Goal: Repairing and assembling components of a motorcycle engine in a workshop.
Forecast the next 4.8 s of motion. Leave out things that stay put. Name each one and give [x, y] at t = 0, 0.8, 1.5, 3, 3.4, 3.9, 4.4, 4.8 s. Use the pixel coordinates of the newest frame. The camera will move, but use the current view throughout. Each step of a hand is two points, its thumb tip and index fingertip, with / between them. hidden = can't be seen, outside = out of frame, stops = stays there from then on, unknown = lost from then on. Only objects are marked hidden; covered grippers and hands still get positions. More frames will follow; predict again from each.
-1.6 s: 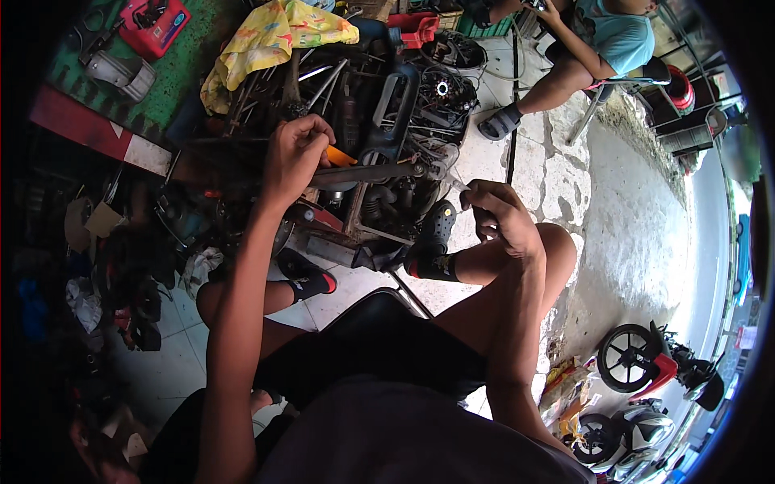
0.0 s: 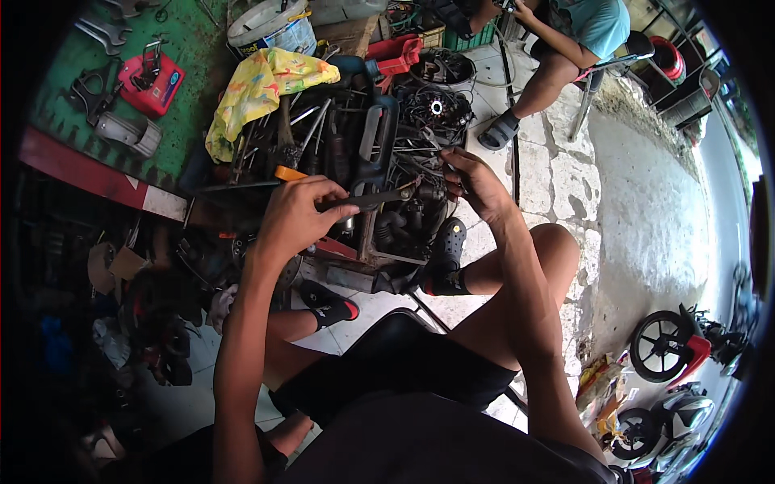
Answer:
hinged two-arm flat metal bar tool: [404, 192] [351, 52] [330, 90] [367, 198] [371, 195] stops
small silver combination wrench: [446, 160] [402, 186] [438, 186] [486, 185] [489, 163] [401, 219] [397, 210] [406, 204]
left hand: [353, 210]/[340, 198] [302, 118]/[291, 121] [283, 142]/[275, 155] [334, 205]/[317, 193] [338, 205]/[324, 193] [339, 203]/[326, 190] stops
right hand: [447, 153]/[444, 158] [398, 200]/[389, 199] [432, 195]/[433, 190] [478, 194]/[488, 191] [489, 167]/[482, 162] [400, 217]/[398, 222] [395, 209]/[398, 220] [402, 201]/[411, 212]

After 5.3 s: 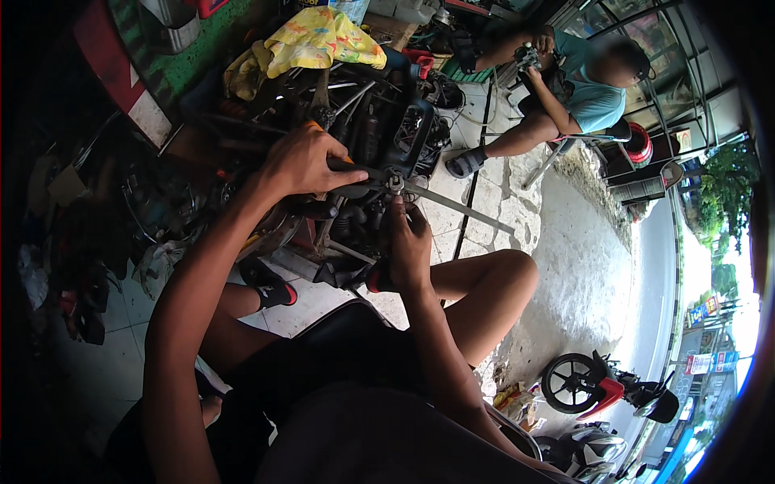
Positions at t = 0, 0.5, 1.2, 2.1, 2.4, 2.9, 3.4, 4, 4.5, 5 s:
hinged two-arm flat metal bar tool: [394, 180] [394, 180] [386, 186] [413, 167] [391, 188] [387, 187] [373, 197] [374, 200] stops
small silver combination wrench: [398, 203] [411, 208] [436, 229] [436, 241] [410, 240] [381, 242] [390, 250] [412, 206] [403, 208] [399, 221]
left hand: [362, 179]/[343, 159] [362, 177]/[343, 159] [357, 176]/[339, 160] [419, 101]/[400, 94] [400, 124]/[409, 108] [350, 299]/[360, 299] [321, 315]/[322, 327] [352, 328]/[360, 336] [363, 331]/[366, 328] [365, 331]/[372, 330]
right hand: [399, 198]/[386, 209] [411, 204]/[404, 217] [426, 228]/[437, 232] [426, 238]/[417, 251] [401, 235]/[397, 250] [367, 238]/[358, 246] [381, 253]/[379, 262] [420, 214]/[416, 204] [410, 216]/[403, 201] [400, 234]/[397, 208]

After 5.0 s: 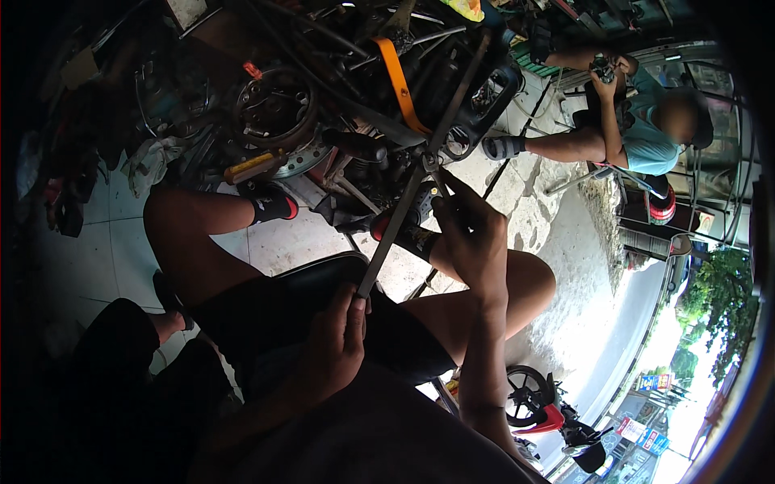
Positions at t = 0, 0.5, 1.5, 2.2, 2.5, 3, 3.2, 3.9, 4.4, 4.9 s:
small silver combination wrench: [443, 188] [453, 193] [426, 192] [431, 196] [422, 199] [399, 192] [402, 162] [473, 111] [479, 140] [443, 194]
left hand: [364, 301]/[370, 299] [363, 299]/[367, 303] [362, 295]/[368, 300] [361, 295]/[367, 300] [361, 294]/[367, 301] [365, 294]/[368, 289] [362, 292]/[364, 287] [371, 297]/[374, 295] [362, 285]/[370, 295] [360, 283]/[366, 298]
right hand: [440, 202]/[446, 173] [461, 213]/[458, 191] [420, 208]/[408, 211] [439, 214]/[428, 209] [416, 231]/[409, 244] [388, 210]/[382, 233] [389, 169]/[374, 186] [498, 107]/[498, 91] [513, 140]/[527, 134] [458, 212]/[452, 232]

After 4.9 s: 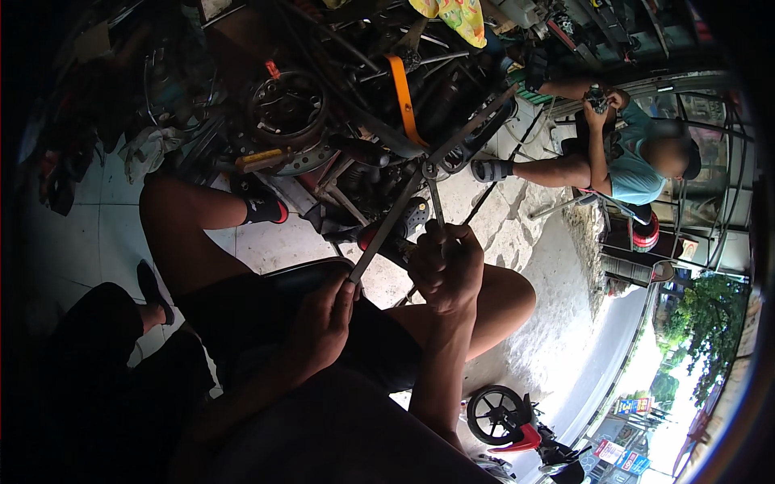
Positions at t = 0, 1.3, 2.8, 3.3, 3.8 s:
hinged two-arm flat metal bar tool: [426, 166] [428, 172] [255, 241] [389, 168] [404, 202]
small silver combination wrench: [436, 203] [430, 129] [428, 220] [450, 190] [450, 208]
left hand: [351, 283]/[355, 299] [340, 283]/[341, 295] [277, 246]/[274, 241] [311, 264]/[313, 280] [319, 273]/[314, 284]
right hand: [448, 222]/[442, 239] [445, 128]/[447, 109] [445, 232]/[432, 213] [460, 201]/[440, 201] [478, 199]/[461, 202]

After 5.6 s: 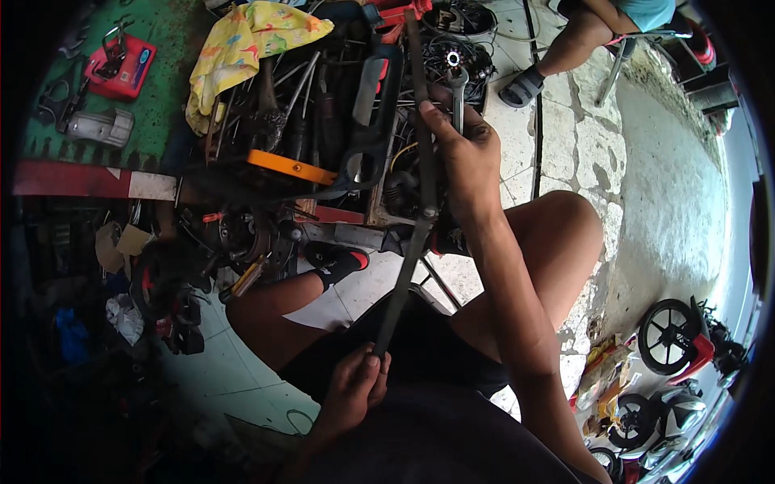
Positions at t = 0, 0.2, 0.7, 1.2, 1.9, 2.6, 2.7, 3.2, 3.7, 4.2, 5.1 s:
hinged two-arm flat metal bar tool: [429, 213] [383, 206] [368, 214] [368, 217] [380, 210] [374, 213] [372, 212] [378, 205] [378, 204] [385, 202] [387, 199]
small silver combination wrench: [458, 109] [428, 103] [397, 105] [397, 111] [413, 212] [396, 241] [392, 246] [396, 208] [396, 202] [401, 201] [415, 202]
left hand: [376, 354]/[385, 371] [356, 349]/[367, 363] [351, 349]/[361, 362] [355, 345]/[366, 357] [360, 345]/[376, 355] [360, 342]/[375, 354] [359, 342]/[373, 354] [360, 341]/[378, 350] [361, 342]/[377, 352] [366, 342]/[382, 352] [364, 338]/[383, 344]
right hand: [425, 109]/[427, 104] [395, 102]/[402, 94] [375, 120]/[395, 105] [383, 122]/[402, 113] [420, 217]/[425, 215] [394, 246]/[404, 246] [395, 250]/[404, 249] [404, 210]/[403, 203] [398, 202]/[399, 201] [412, 203]/[410, 204] [425, 197]/[424, 201]

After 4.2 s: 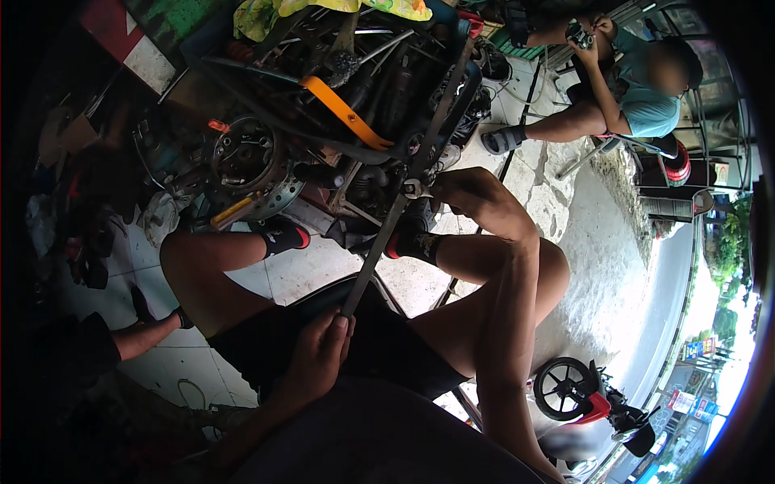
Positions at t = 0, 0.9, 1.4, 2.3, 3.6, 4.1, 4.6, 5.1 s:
hinged two-arm flat metal bar tool: [408, 186] [411, 184] [412, 187] [408, 179] [400, 169] [393, 199] [383, 226] [383, 215]
small silver combination wrench: [430, 191] [441, 196] [433, 191] [439, 189] [405, 231] [426, 216] [409, 230] [397, 228]
left hand: [346, 318]/[355, 332] [345, 313]/[357, 323] [341, 311]/[352, 323] [341, 307]/[349, 321] [329, 296]/[339, 311] [311, 311]/[318, 326] [298, 327]/[301, 347] [304, 324]/[308, 343]
right hand: [444, 196]/[433, 197] [457, 195]/[445, 199] [444, 196]/[436, 202] [451, 194]/[443, 212] [412, 235]/[417, 261] [435, 216]/[436, 229] [416, 234]/[422, 249] [402, 226]/[411, 252]

